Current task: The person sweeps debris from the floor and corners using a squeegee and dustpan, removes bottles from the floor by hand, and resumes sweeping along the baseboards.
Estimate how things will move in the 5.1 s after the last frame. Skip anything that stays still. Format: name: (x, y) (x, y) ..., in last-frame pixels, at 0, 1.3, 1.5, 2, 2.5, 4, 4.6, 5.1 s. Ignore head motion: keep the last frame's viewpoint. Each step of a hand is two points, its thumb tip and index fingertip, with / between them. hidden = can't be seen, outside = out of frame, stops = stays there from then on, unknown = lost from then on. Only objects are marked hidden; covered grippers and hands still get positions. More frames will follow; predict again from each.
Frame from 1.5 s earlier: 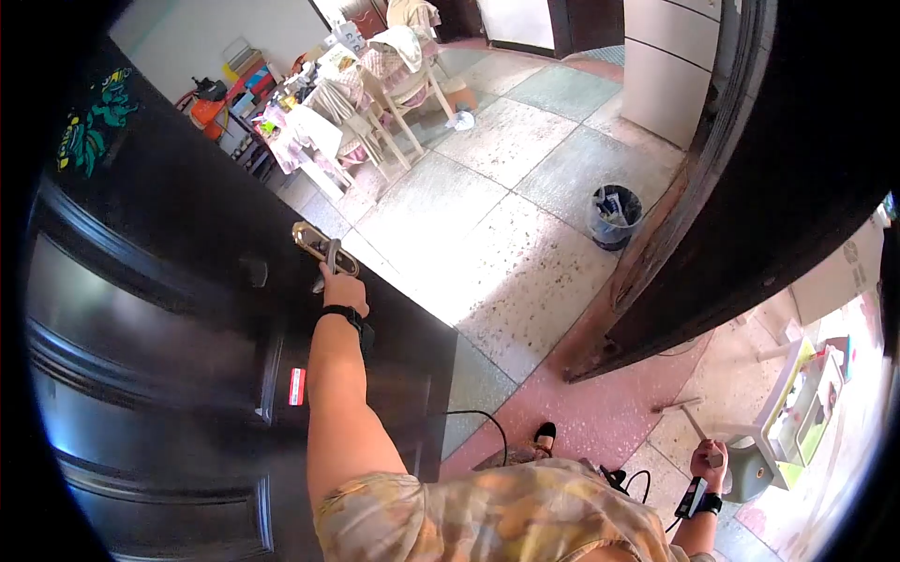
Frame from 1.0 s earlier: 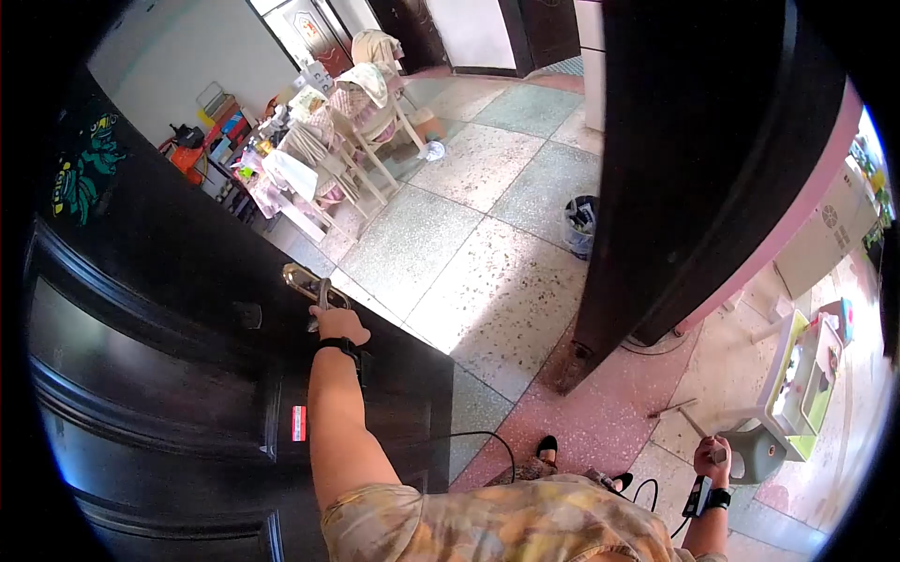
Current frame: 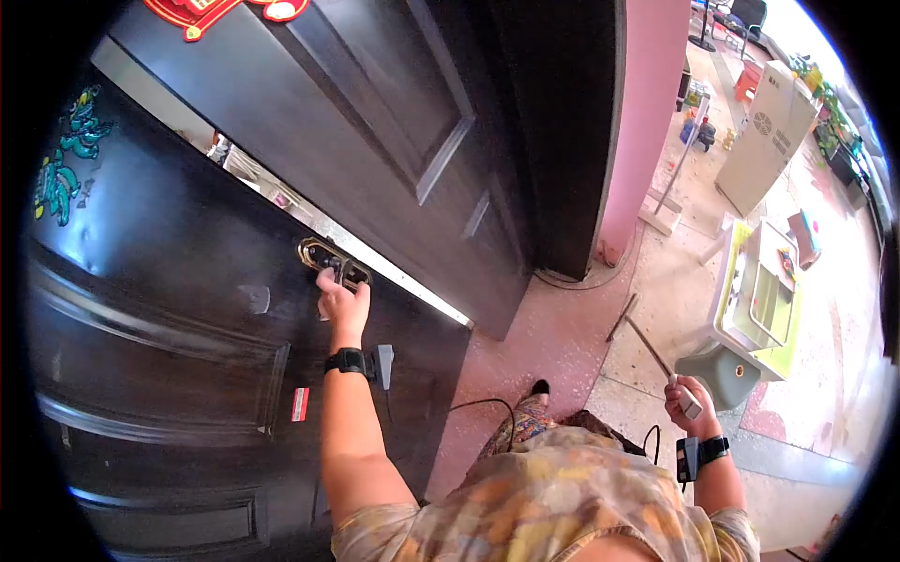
dark wooden door with brass handle: (239, 358) (305, 337) (324, 329) (385, 326) (385, 326) hidden hidden hidden
long-handled floor squeegee: (655, 355) (679, 357) (684, 356) (710, 361) (736, 313) (805, 148) (805, 141) (794, 142)
left hand: (358, 284)/(330, 270) (422, 312)/(401, 296) (419, 312)/(396, 291) (431, 283)/(418, 267) (666, 219)/(664, 217) (807, 167)/(807, 172) (811, 162)/(811, 167) (796, 164)/(796, 169)
right hand: (681, 377)/(677, 383) (695, 377)/(690, 383) (699, 377)/(696, 383) (718, 385)/(714, 390) (745, 336)/(740, 340) (832, 161)/(828, 163) (833, 154)/(832, 159) (821, 151)/(819, 151)

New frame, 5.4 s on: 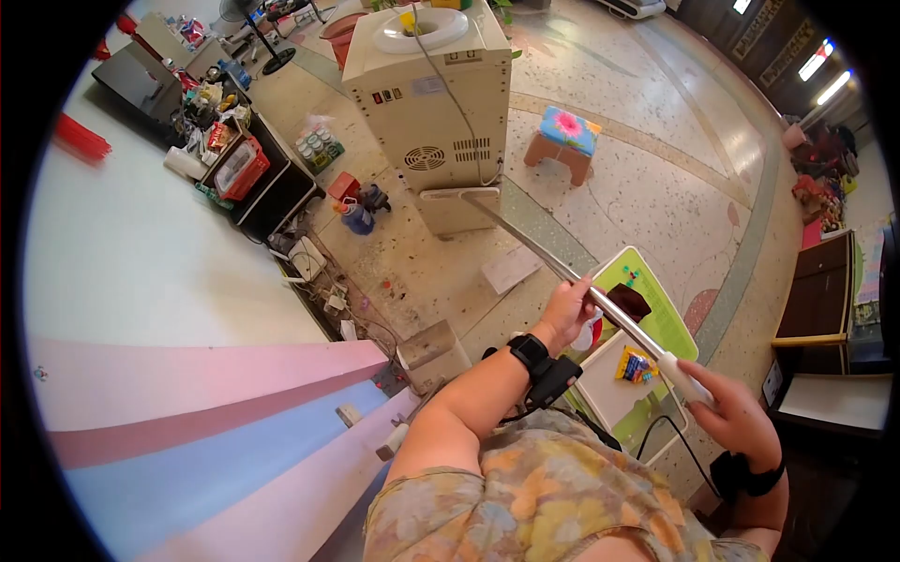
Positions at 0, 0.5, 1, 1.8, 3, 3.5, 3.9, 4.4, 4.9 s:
long-handled floor squeegee: (574, 278) (502, 252) (493, 261) (462, 260) (525, 256) (529, 252) (480, 271) (464, 293) (429, 288)
left hand: (587, 275)/(597, 290) (516, 254)/(523, 265) (521, 278)/(524, 285) (492, 281)/(489, 285) (548, 277)/(546, 281) (554, 269)/(555, 274) (505, 288)/(502, 293) (471, 340)/(480, 345) (428, 415)/(433, 419)
right hand: (700, 410)/(689, 369) (580, 318)/(569, 292) (562, 320)/(552, 297) (507, 299)/(504, 290) (588, 306)/(579, 288) (588, 299)/(581, 283) (530, 308)/(523, 295) (515, 328)/(510, 308) (482, 311)/(473, 300)

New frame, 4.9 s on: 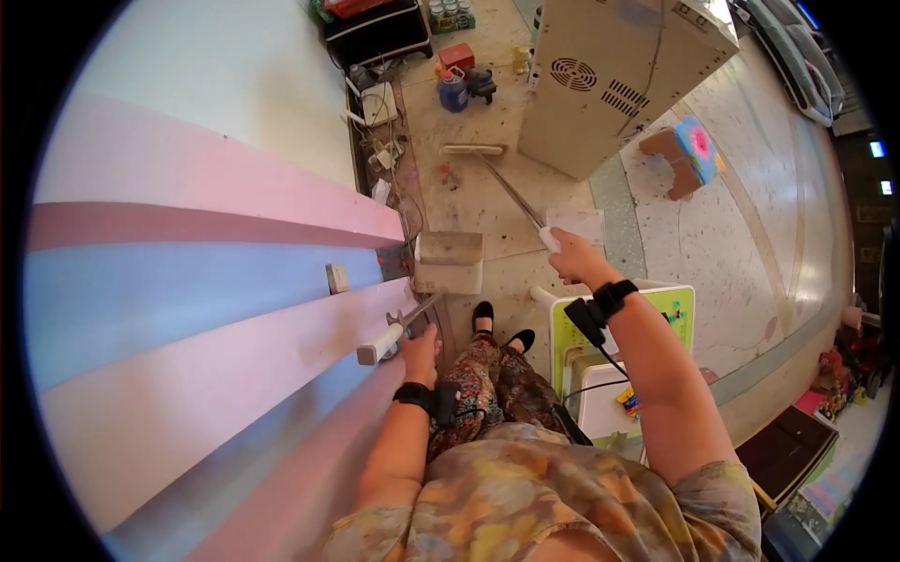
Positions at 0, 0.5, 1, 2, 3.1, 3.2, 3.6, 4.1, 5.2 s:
long-handled floor squeegee: (516, 198) (518, 226) (517, 257) (526, 268) (479, 226) (474, 221) (477, 227) (513, 275) (508, 312)
long-handled beige dustpan: (447, 264) (449, 264) (448, 264) (449, 264) (454, 267) (454, 269) (454, 274) (461, 274) (477, 288)
left hand: (426, 326)/(428, 332) (417, 285)/(421, 291) (419, 278)/(421, 285) (417, 281)/(417, 290) (413, 307)/(423, 309) (416, 312)/(422, 314) (415, 323)/(422, 322) (435, 339)/(441, 334) (470, 361)/(474, 358)
right hand: (559, 257)/(552, 239) (592, 283)/(583, 259) (586, 319)/(572, 289) (614, 340)/(599, 309) (557, 282)/(547, 255) (543, 273)/(533, 247) (568, 282)/(553, 254) (611, 321)/(597, 299) (591, 377)/(587, 349)

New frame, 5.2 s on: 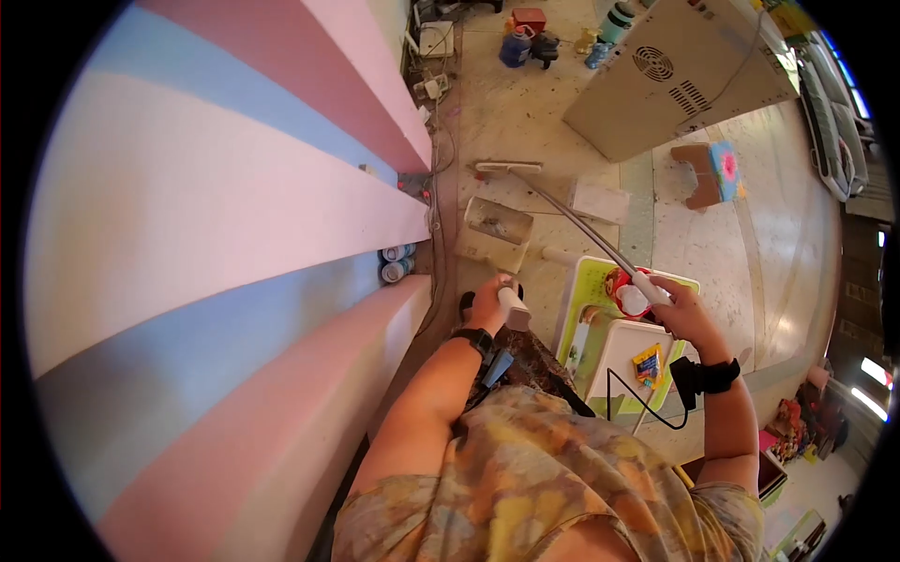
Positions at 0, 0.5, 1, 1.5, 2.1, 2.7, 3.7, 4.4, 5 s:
long-handled floor squeegee: (585, 229) (625, 198) (610, 119) (600, 61) (623, 46) (609, 95) (637, 143) (643, 168) (696, 205)
long-handled beige dustpan: (494, 235) (525, 210) (520, 138) (519, 97) (531, 75) (510, 89) (528, 104) (536, 99) (557, 93)
left hand: (510, 285)/(512, 284) (517, 241)/(514, 248) (506, 159)/(504, 165) (492, 111)/(491, 121) (504, 92)/(502, 99) (488, 113)/(489, 119) (486, 139)/(487, 137) (496, 140)/(499, 142) (510, 121)/(510, 124)
right hand: (656, 305)/(651, 281) (684, 290)/(679, 267) (683, 193)/(670, 173) (669, 103)/(652, 92) (694, 88)/(675, 82) (665, 156)/(654, 147) (714, 230)/(694, 207) (715, 262)/(699, 241) (747, 318)/(731, 294)

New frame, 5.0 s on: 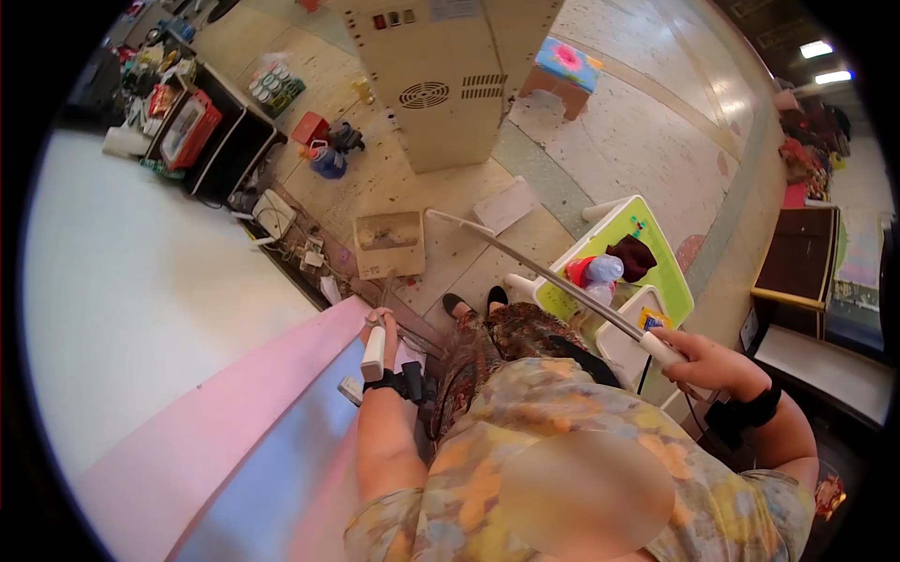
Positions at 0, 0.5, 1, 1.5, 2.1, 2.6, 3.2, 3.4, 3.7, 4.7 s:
long-handled floor squeegee: (570, 288) (616, 254) (593, 278) (594, 275) (556, 290) (561, 259) (561, 180) (555, 149) (496, 141) (570, 217)
long-handled beige dustpan: (388, 244) (453, 238) (464, 234) (463, 233) (448, 237) (433, 241) (420, 240) (417, 239) (408, 236) (407, 254)
left hand: (387, 313)/(389, 314) (412, 304)/(415, 303) (441, 296)/(442, 296) (434, 296)/(436, 296) (428, 300)/(430, 300) (424, 304)/(427, 300) (421, 307)/(423, 304) (425, 313)/(425, 305) (434, 315)/(431, 306) (407, 309)/(408, 311)
right hand: (670, 374)/(651, 340) (665, 337)/(654, 308) (645, 360)/(631, 335) (663, 366)/(651, 333) (641, 375)/(620, 346) (630, 340)/(620, 309) (654, 219)/(631, 188) (631, 159)/(611, 143) (562, 104)/(554, 106) (673, 262)/(653, 249)

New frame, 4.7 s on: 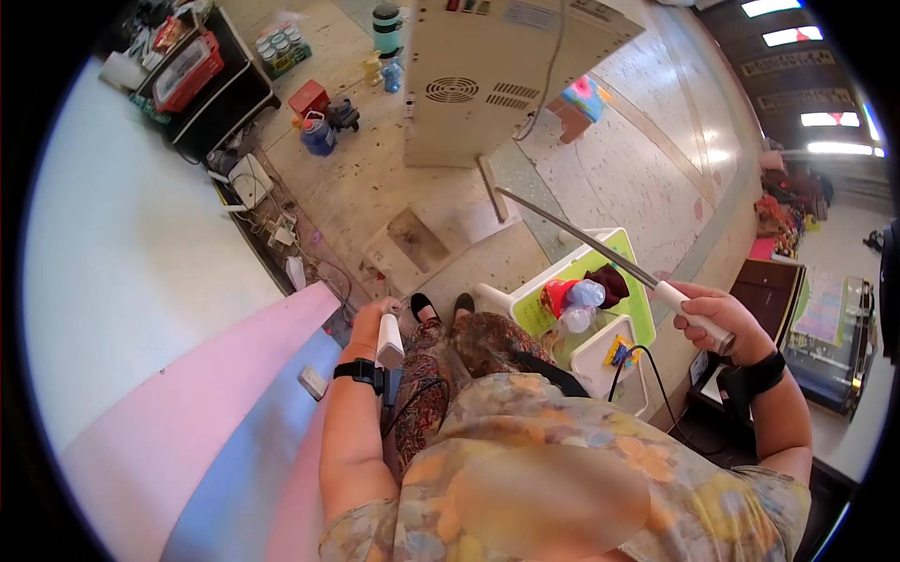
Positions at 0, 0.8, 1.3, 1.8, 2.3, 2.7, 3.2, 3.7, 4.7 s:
long-handled floor squeegee: (599, 247) (573, 302) (548, 336) (528, 303) (514, 275) (466, 250) (478, 249) (503, 231) (460, 245)
long-handled beige dustpan: (406, 250) (419, 251) (415, 259) (388, 267) (380, 272) (364, 268) (351, 261) (357, 260) (360, 264)
left hand: (398, 308)/(398, 310) (398, 313)/(397, 313) (386, 323)/(388, 322) (367, 331)/(368, 332) (365, 332)/(366, 334) (359, 327)/(360, 329) (351, 327)/(353, 330) (353, 320)/(355, 321) (352, 322)/(353, 322)
right hand: (688, 304)/(667, 289) (619, 339)/(615, 350) (626, 371)/(617, 384) (571, 355)/(558, 343) (569, 334)/(556, 314) (539, 302)/(527, 282) (540, 305)/(531, 277) (580, 294)/(571, 264) (552, 307)/(537, 279)

